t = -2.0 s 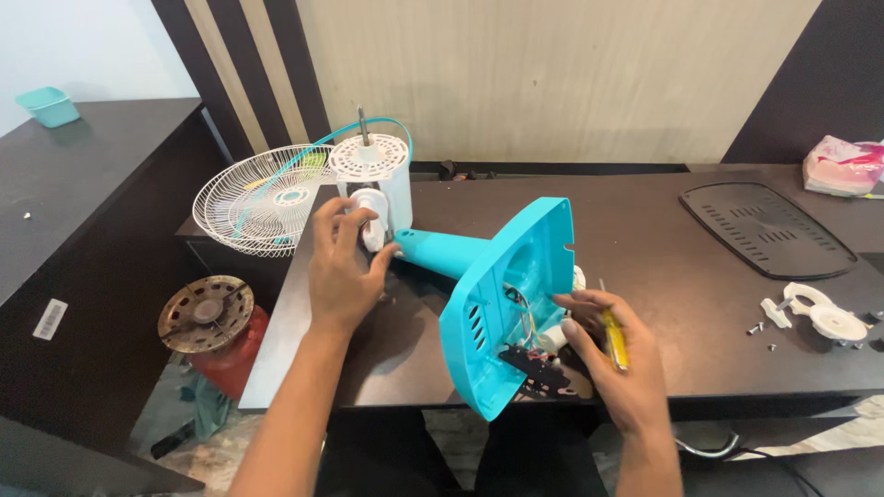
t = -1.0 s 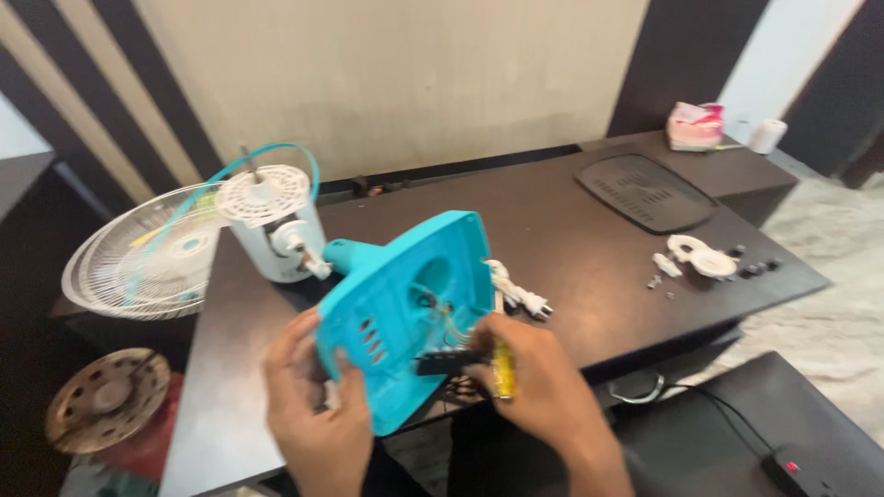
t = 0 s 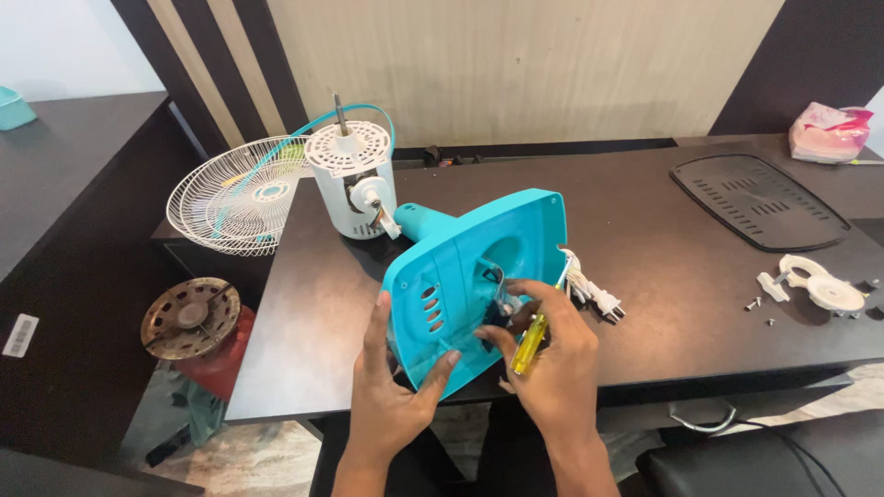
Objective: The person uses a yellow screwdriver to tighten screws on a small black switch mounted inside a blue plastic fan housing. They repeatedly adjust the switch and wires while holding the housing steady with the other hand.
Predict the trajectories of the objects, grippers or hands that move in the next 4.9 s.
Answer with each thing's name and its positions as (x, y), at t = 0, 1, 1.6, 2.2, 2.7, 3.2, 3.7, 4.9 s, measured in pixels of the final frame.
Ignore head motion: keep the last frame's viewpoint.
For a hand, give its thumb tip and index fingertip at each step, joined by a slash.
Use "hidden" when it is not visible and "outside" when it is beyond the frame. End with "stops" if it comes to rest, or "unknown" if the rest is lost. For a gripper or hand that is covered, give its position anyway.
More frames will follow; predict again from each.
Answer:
yellow screwdriver: (533, 337) (636, 321) (614, 302) (512, 359) (523, 334) (511, 349) (494, 347) (525, 342)
black push-button switch: (497, 316) (556, 295) (524, 272) (459, 295) (470, 313) (470, 314) (474, 312) (482, 303)
left hand: (453, 358)/(383, 289) (443, 352)/(379, 286) (443, 352)/(376, 289) (441, 352)/(372, 289) (441, 352)/(374, 289) (441, 351)/(373, 288) (434, 357)/(373, 292) (421, 347)/(369, 295)
right hand: (481, 330)/(511, 289) (582, 290)/(605, 281) (552, 271)/(578, 263) (459, 323)/(486, 310) (477, 330)/(495, 293) (492, 347)/(483, 319) (436, 334)/(493, 317) (482, 326)/(520, 286)

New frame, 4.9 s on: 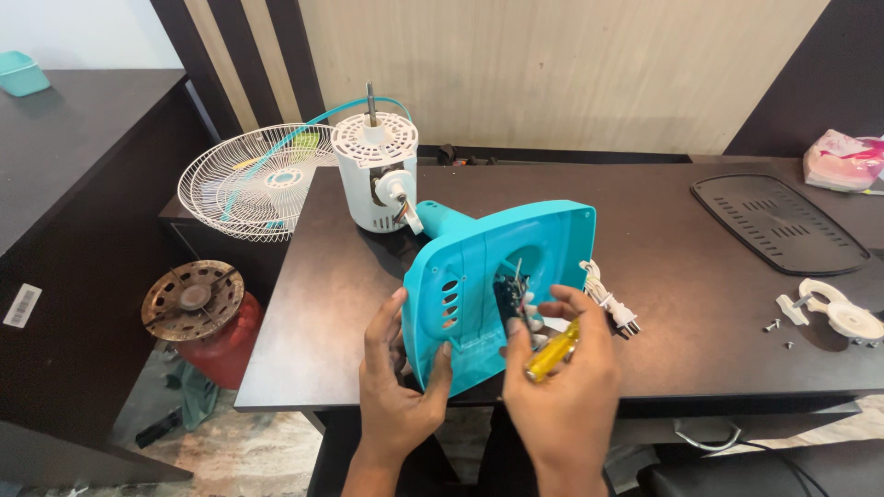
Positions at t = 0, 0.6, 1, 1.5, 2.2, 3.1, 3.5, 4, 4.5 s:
yellow screwdriver: (557, 348) (567, 338) (540, 347) (531, 348) (504, 350) (778, 353) outside (774, 321) (771, 318)
black push-button switch: (514, 305) (504, 306) (476, 320) (472, 316) (453, 310) stops
left hand: (447, 346)/(399, 289) (449, 345)/(400, 289) (451, 346)/(401, 287) (472, 361)/(410, 290) (473, 334)/(401, 278) (472, 308)/(430, 299) (461, 316)/(425, 298) stops
right hand: (513, 328)/(553, 291) (534, 309)/(512, 307) (485, 333)/(494, 312) (484, 329)/(490, 300) (467, 333)/(474, 300) (739, 305)/(722, 295) (867, 322)/(850, 343) (747, 323)/(777, 326) (753, 321)/(773, 317)

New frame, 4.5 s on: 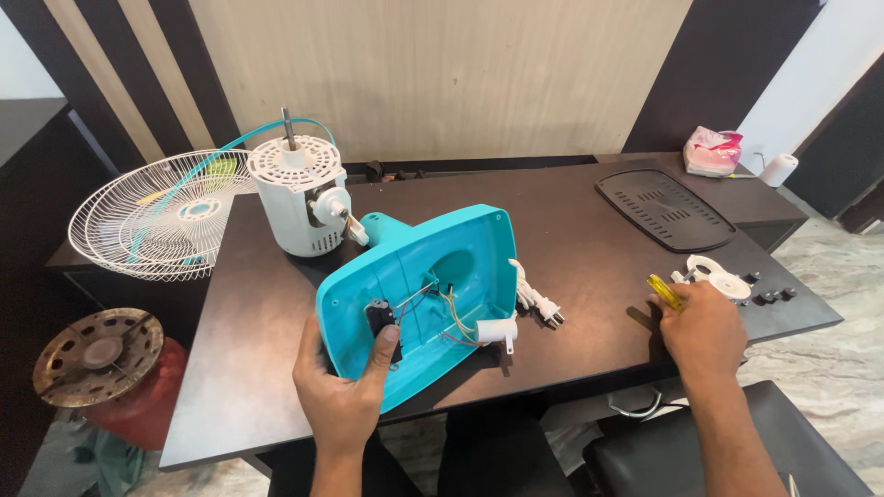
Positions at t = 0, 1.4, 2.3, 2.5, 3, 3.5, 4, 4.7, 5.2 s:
yellow screwdriver: (667, 293) (728, 325) (647, 294) (645, 294) (641, 296) (643, 313) (462, 337) (443, 346) (422, 345)
small metal screw: (655, 295) (655, 295) (655, 295) (655, 295) (626, 290) (598, 285) (360, 280) hidden hidden
right hand: (654, 298)/(669, 292) (703, 282)/(688, 276) (625, 284)/(649, 270) (622, 282)/(643, 265) (618, 282)/(635, 282) (604, 284)/(617, 285) (411, 304)/(412, 292) (400, 318)/(400, 301) (382, 316)/(383, 300)

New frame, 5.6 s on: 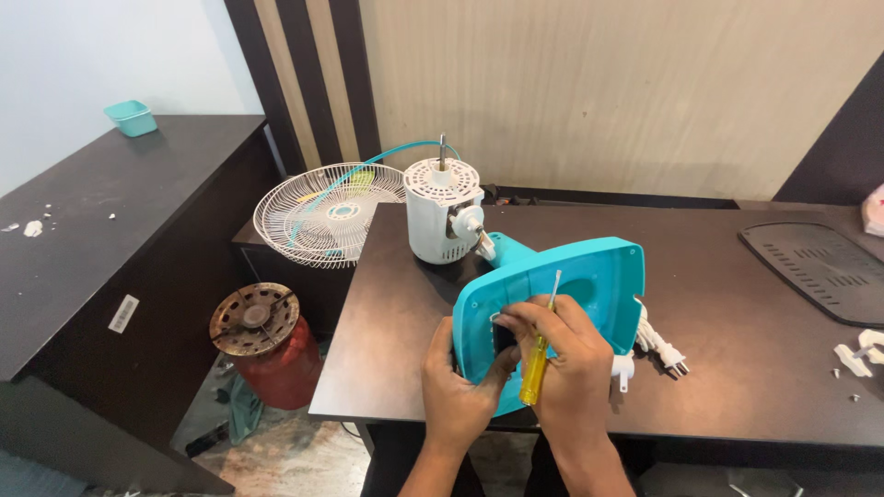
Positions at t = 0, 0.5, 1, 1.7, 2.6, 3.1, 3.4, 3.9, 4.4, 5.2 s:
right hand: (509, 322)/(510, 309) (503, 319)/(509, 314) (505, 316)/(515, 316) (502, 315)/(517, 314) (515, 331)/(517, 314) (525, 335)/(520, 310) (525, 331)/(524, 307) (527, 334)/(524, 309) (508, 323)/(517, 313) (522, 332)/(524, 314)

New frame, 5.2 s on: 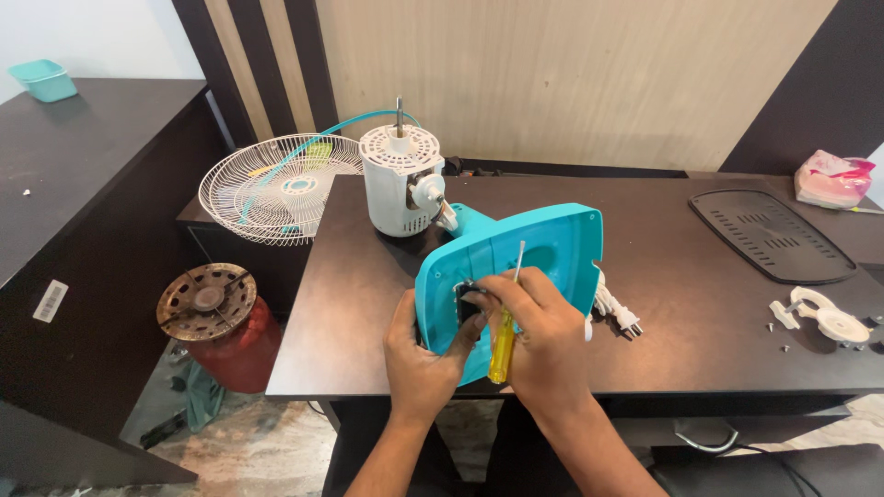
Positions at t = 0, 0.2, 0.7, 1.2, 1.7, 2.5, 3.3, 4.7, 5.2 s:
yellow screwdriver: (506, 331) (500, 332) (495, 329) (500, 331) (497, 325) (619, 329) (546, 325) (534, 324) (529, 329)
right hand: (481, 298)/(482, 279) (481, 305)/(476, 279) (469, 293)/(476, 279) (476, 298)/(478, 277) (465, 289)/(481, 279) (592, 326)/(595, 303) (542, 342)/(561, 311) (532, 338)/(563, 287) (541, 349)/(562, 284)

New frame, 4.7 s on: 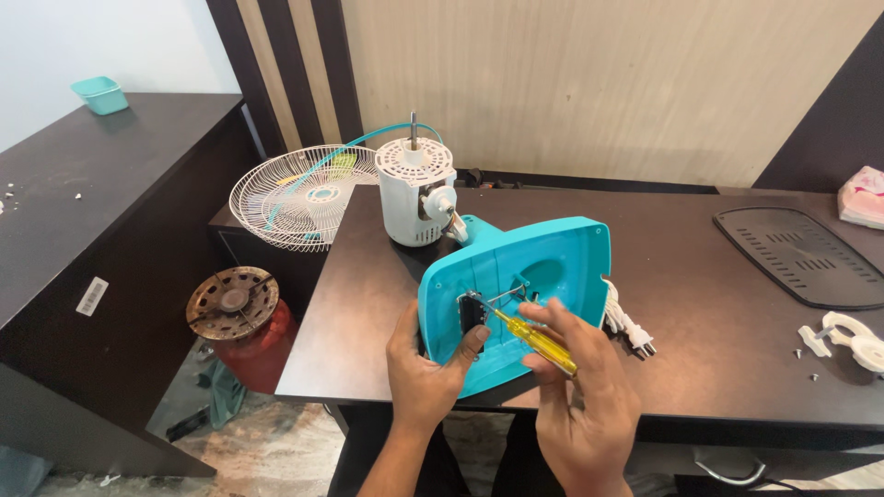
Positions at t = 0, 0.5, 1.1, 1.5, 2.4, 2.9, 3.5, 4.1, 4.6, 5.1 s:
yellow screwdriver: (530, 337) (525, 341) (513, 347) (517, 345) (507, 332) (501, 338) (514, 339) (510, 338) (507, 345) (518, 335)
right hand: (529, 351)/(559, 300) (538, 362)/(558, 298) (502, 358)/(534, 314) (514, 358)/(537, 310) (525, 362)/(520, 333) (529, 368)/(510, 341) (520, 361)/(534, 348) (537, 365)/(532, 347) (504, 378)/(539, 373) (536, 364)/(536, 331)

